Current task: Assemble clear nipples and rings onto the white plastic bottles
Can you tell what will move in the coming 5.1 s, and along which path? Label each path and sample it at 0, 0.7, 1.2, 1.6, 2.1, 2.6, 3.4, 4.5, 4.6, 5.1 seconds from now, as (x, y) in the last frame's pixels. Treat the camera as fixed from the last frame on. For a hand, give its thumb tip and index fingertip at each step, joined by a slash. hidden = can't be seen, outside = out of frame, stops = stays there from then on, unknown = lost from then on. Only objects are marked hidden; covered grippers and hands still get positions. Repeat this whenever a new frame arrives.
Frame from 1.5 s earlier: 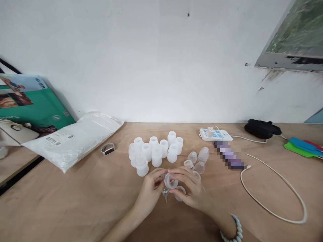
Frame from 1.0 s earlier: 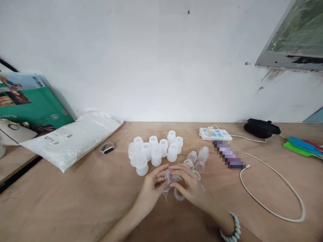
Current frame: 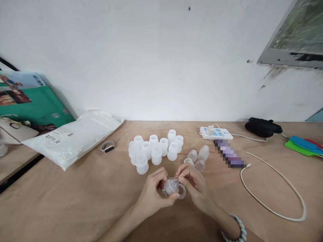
white plastic bottle: (138, 143) (138, 143) (137, 142) (119, 134) (157, 201) (159, 209) (159, 197) (158, 197) (159, 196) (165, 194)
clear screw ring: (172, 186) (175, 181) (174, 179) (175, 178) (178, 175) (174, 185) (177, 183) (177, 181) (177, 182) (179, 183)
clear silicone nipple: (176, 182) (180, 178) (179, 176) (181, 175) (183, 172) (179, 180) (182, 180) (182, 179) (182, 179) (184, 179)
left hand: (177, 194)/(163, 190) (149, 156)/(153, 160) (137, 145)/(138, 143) (121, 134)/(115, 130) (171, 200)/(171, 169) (174, 214)/(176, 179) (170, 188)/(171, 186) (165, 176)/(172, 193) (165, 174)/(173, 199) (176, 192)/(174, 188)
right hand: (181, 177)/(181, 184) (177, 191)/(172, 175) (175, 188)/(171, 172) (176, 186)/(172, 171) (178, 185)/(175, 168) (175, 197)/(169, 181) (180, 193)/(175, 180) (180, 190)/(175, 179) (181, 190)/(174, 180) (173, 180)/(174, 180)

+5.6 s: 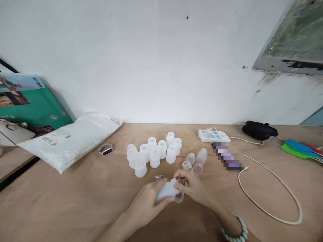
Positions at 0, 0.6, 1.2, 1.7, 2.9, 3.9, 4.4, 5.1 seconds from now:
white plastic bottle: (163, 194) (164, 192) (162, 184) (161, 183) (162, 184) (115, 142) (137, 146) (137, 146)
clear screw ring: (177, 186) (177, 185) (172, 176) (171, 176) (171, 175) (106, 135) (137, 141) (137, 141)
clear silicone nipple: (182, 182) (182, 181) (177, 172) (177, 171) (176, 170) (101, 132) hidden hidden
clear dome cap: (202, 154) (202, 154) (203, 153) (198, 156) (174, 171) (101, 132) (136, 137) (136, 137)
left hand: (175, 196)/(172, 188) (174, 197)/(172, 184) (169, 187)/(166, 174) (168, 187)/(166, 173) (167, 186)/(166, 176) (116, 140)/(111, 136) unknown
right hand: (171, 185)/(174, 186) (172, 190)/(175, 184) (192, 158)/(190, 154) (193, 156)/(194, 150) (170, 182)/(175, 163) (182, 172)/(180, 158) (179, 173)/(175, 163) (175, 190)/(177, 188)

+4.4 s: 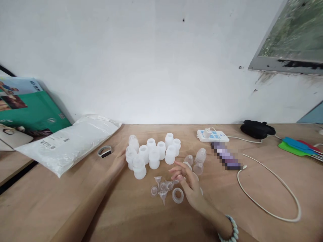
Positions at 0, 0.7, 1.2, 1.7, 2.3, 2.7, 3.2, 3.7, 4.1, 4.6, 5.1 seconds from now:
clear screw ring: (178, 196) (177, 195) (179, 187) (177, 176) (171, 186) (168, 184) (167, 184) (168, 186) (166, 187) (169, 188) (175, 179)
clear silicone nipple: (170, 186) (170, 186) (170, 185) (173, 185) (168, 188) (167, 184) (169, 184) (172, 186) (172, 186) (173, 187) (180, 179)
right hand: (178, 174)/(174, 163) (174, 191)/(177, 189) (177, 190)/(180, 188) (178, 175)/(172, 169) (169, 195)/(172, 182) (170, 188)/(170, 179) (169, 182)/(172, 190) (175, 181)/(178, 192) (176, 180)/(179, 193) (168, 196)/(167, 183) (174, 184)/(173, 172)

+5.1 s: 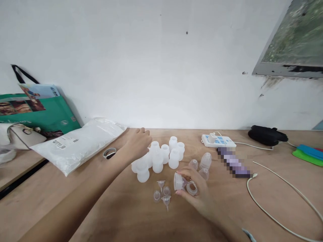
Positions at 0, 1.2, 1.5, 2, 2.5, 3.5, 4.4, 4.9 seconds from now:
clear screw ring: (178, 182) (195, 162) (186, 167) (178, 168) (177, 166) (177, 167) (178, 168) (179, 170)
clear silicone nipple: (184, 182) (201, 163) (191, 167) (179, 166) (178, 164) (177, 165) (179, 166) (180, 168)
white plastic bottle: (148, 157) (176, 173) (174, 170) (176, 176) (175, 175) (176, 177) (177, 178) (176, 179)
left hand: (144, 147)/(147, 147) (172, 172)/(178, 171) (176, 173)/(179, 165) (184, 178)/(184, 167) (183, 178)/(184, 169) (183, 180)/(182, 171) (184, 182)/(182, 174) (183, 181)/(184, 175)
right hand: (177, 188)/(177, 175) (194, 167)/(194, 156) (186, 171)/(184, 160) (181, 172)/(179, 160) (180, 171)/(178, 161) (195, 158)/(192, 158) (192, 159)/(193, 157) (177, 175)/(181, 163)

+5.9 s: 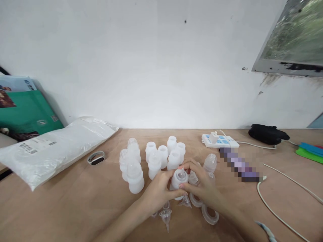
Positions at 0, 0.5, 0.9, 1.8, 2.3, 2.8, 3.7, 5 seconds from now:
clear screw ring: (180, 177) (180, 175) (180, 175) (180, 174) (180, 176) (180, 176) (180, 177) (172, 170)
white plastic bottle: (178, 189) (178, 187) (178, 187) (177, 187) (178, 187) (178, 187) (179, 188) (170, 180)
clear dome cap: (210, 162) (210, 162) (212, 159) (181, 171) (181, 173) (181, 173) (181, 174) (173, 166)
left hand: (188, 193)/(187, 184) (187, 192)/(182, 184) (188, 192)/(182, 184) (186, 191)/(183, 184) (179, 193)/(183, 186) (177, 195)/(181, 188) (178, 194)/(178, 187) (170, 175)/(166, 172)
right hand: (177, 183)/(179, 175) (195, 160)/(191, 158) (207, 152)/(208, 152) (182, 177)/(180, 163) (176, 183)/(180, 162) (175, 187)/(180, 163) (173, 184)/(180, 162) (177, 187)/(180, 160)

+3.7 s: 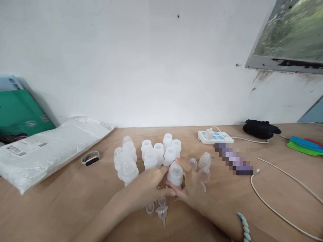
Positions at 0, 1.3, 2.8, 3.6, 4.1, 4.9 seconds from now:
clear screw ring: (176, 173) (168, 167) hidden (136, 151) stops
white plastic bottle: (174, 184) (165, 176) (136, 160) stops
clear dome cap: (176, 170) (168, 163) hidden (136, 147) stops
white plastic bottle: (147, 148) (147, 148) (147, 148) (147, 147) (146, 144) (171, 175)
left hand: (174, 190)/(174, 183) (166, 171)/(162, 169) (147, 160)/(148, 145) (146, 146)/(152, 140) (147, 141)/(148, 136) (170, 173)/(174, 169)
right hand: (169, 181)/(175, 158) (172, 183)/(175, 156) (177, 180)/(176, 161) (183, 172)/(180, 179) (186, 170)/(182, 176) (192, 161)/(190, 167)

